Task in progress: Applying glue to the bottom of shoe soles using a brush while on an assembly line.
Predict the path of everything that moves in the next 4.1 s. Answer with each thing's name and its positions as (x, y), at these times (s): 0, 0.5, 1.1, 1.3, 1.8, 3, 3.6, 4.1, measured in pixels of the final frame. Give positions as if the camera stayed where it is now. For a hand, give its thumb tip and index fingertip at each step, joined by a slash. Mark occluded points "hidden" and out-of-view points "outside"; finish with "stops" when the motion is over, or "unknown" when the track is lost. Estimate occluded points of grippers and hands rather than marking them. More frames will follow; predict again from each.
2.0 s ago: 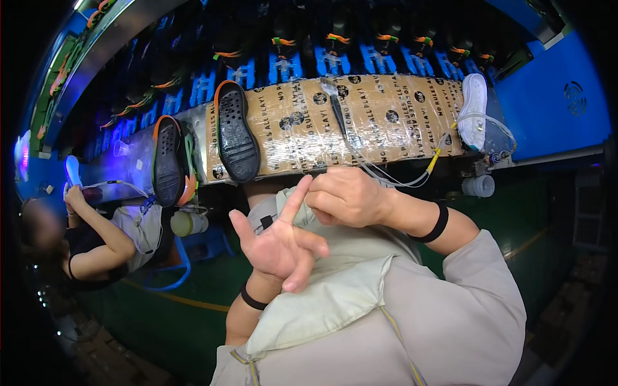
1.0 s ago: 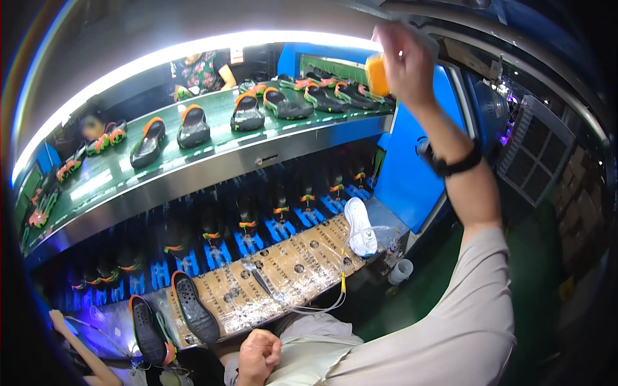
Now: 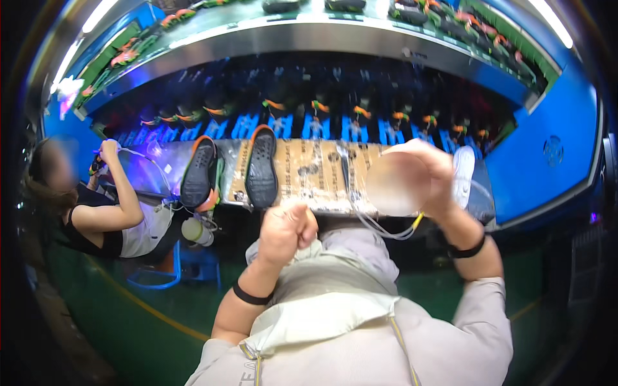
glue brush with tube: (345, 169) (345, 169) (345, 169) (345, 169) (366, 173) (339, 165) (339, 170) (339, 174)
black sole with orange heel: (262, 167) (262, 167) (262, 167) (262, 167) (262, 167) (196, 4) (211, 14) (209, 17)
left hand: (297, 201)/(298, 233) (319, 219)/(307, 232) (351, 202)/(357, 229) (359, 209)/(364, 221) (387, 190)/(396, 207) (187, 39)/(171, 25) (197, 28)/(195, 16) (127, 57)/(127, 55)
right hand: (394, 162)/(387, 156) (319, 219)/(318, 214) (350, 242)/(354, 243) (349, 246)/(351, 245) (357, 164)/(359, 154) (338, 166)/(335, 159) (339, 174)/(338, 168) (338, 176)/(339, 173)

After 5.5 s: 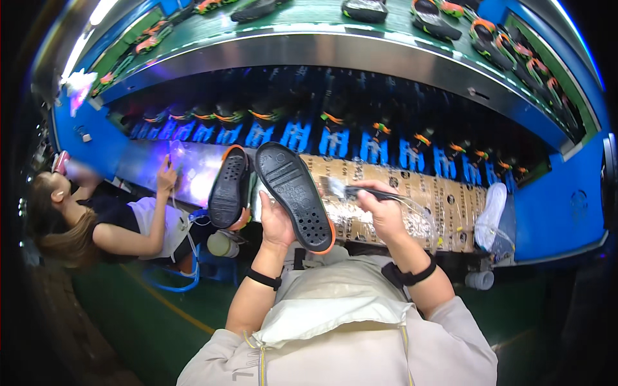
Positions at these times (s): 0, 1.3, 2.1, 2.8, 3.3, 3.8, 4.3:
glue brush with tube: (362, 192) (336, 186) (307, 190) (301, 245) (307, 215) (322, 209) (325, 197)
black sole with orange heel: (295, 197) (307, 197) (296, 199) (250, 170) (248, 141) (320, 144) (254, 130)
left hand: (258, 190)/(297, 177) (272, 184)/(305, 171) (257, 184)/(288, 169) (211, 164)/(262, 142) (198, 147)/(275, 116) (288, 113)/(322, 122) (211, 126)/(269, 100)
right hand: (357, 194)/(352, 187) (332, 193)/(329, 179) (308, 205)/(301, 193) (298, 252)/(284, 236) (306, 226)/(298, 212) (317, 222)/(305, 208) (318, 206)/(314, 189)

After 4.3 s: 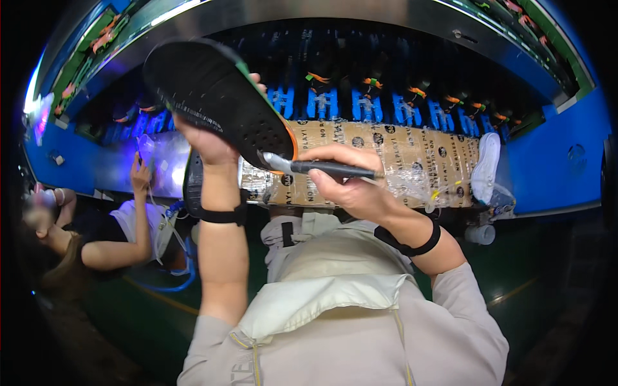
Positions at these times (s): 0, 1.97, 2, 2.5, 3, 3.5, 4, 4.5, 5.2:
glue brush with tube: (319, 168) (350, 145) (348, 146) (308, 136) (303, 201) (272, 146) (266, 191) (264, 190) (304, 167)
black sole with orange heel: (220, 102) (261, 166) (268, 175) (289, 176) (275, 164) (272, 170) (261, 160) (248, 150) (262, 170)
left hand: (169, 109)/(234, 65) (217, 160)/(248, 151) (207, 165)/(258, 161) (266, 176)/(291, 164) (258, 169)/(283, 157) (242, 175)/(266, 153) (237, 171)/(268, 153) (229, 174)/(260, 151) (241, 183)/(261, 165)
right hand: (311, 179)/(303, 161) (342, 149)/(337, 141) (341, 148)/(337, 142) (294, 137)/(294, 135) (291, 207)/(292, 198) (269, 157)/(260, 142) (264, 199)/(248, 187) (267, 195)/(250, 182) (295, 175)/(288, 163)

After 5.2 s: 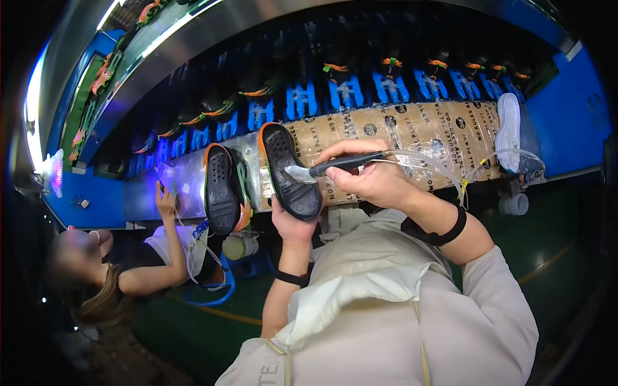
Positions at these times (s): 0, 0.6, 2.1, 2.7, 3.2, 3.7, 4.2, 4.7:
glue brush with tube: (336, 165) (295, 200) (329, 224) (335, 108) (335, 134) (346, 146) (383, 148) (379, 148)
black sole with orange heel: (290, 172) (244, 148) (319, 134) (304, 147) (297, 147) (290, 148) (219, 71) outside
left hand: (270, 189)/(288, 167) (229, 188)/(269, 151) (258, 144)/(292, 133) (258, 163)/(300, 147) (261, 178)/(294, 155) (262, 175)/(288, 154) (141, 108)/(212, 56) (175, 89)/(186, 79)
right hand: (328, 175)/(319, 164) (296, 212)/(279, 195) (337, 224)/(317, 220) (330, 124)/(321, 103) (330, 139)/(321, 130) (342, 152)/(336, 141) (378, 151)/(376, 137) (375, 152)/(373, 138)

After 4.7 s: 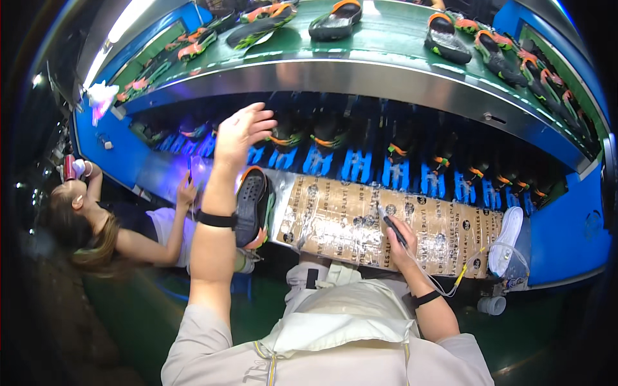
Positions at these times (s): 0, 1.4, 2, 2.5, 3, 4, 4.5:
glue brush with tube: (393, 228) (388, 227) (390, 229) (387, 230) (384, 228) (373, 213) (328, 199)
black sole with orange heel: (251, 206) (241, 29) (251, 23) (235, 35) stops
black sole with orange heel: hidden hidden hidden hidden hidden (298, 208) (319, 231)
left hand: (253, 110)/(262, 105) (229, 59)/(226, 47) (250, 32)/(237, 44) (187, 62)/(192, 43) (182, 41)/(182, 36) (278, 207)/(299, 190) (282, 211)/(320, 204)
right hand: (389, 230)/(391, 218) (384, 229)/(387, 218) (387, 231)/(389, 220) (383, 234)/(385, 222) (381, 232)/(383, 220) (369, 216)/(366, 207) (323, 202)/(319, 195)

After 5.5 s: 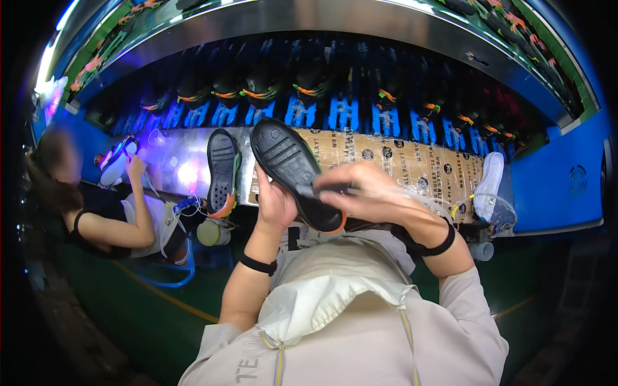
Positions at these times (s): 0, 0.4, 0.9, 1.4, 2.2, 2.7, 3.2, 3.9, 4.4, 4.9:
glue brush with tube: (330, 189) (310, 156) (296, 197) (284, 216) (294, 190) (298, 190) (309, 179) (309, 187) (304, 193) (345, 172)
black sole with orange heel: (295, 174) (302, 183) (259, 161) (226, 148) (260, 100) (306, 120) (245, 116) (251, 113) (309, 130) (248, 154)
left hand: (256, 164)/(294, 149) (258, 166)/(298, 152) (224, 156)/(254, 134) (188, 143)/(238, 120) (200, 81)/(258, 65) (285, 75)/(308, 108) (202, 109)/(259, 93) (199, 109)/(283, 94) (284, 84)/(318, 104) (187, 153)/(227, 129)
right hand: (326, 196)/(320, 183) (309, 166)/(297, 152) (297, 211)/(281, 200) (288, 229)/(269, 219) (300, 199)/(283, 189) (308, 199)/(285, 190) (305, 192)/(297, 176) (303, 207)/(290, 189) (307, 205)/(289, 191) (338, 179)/(330, 167)

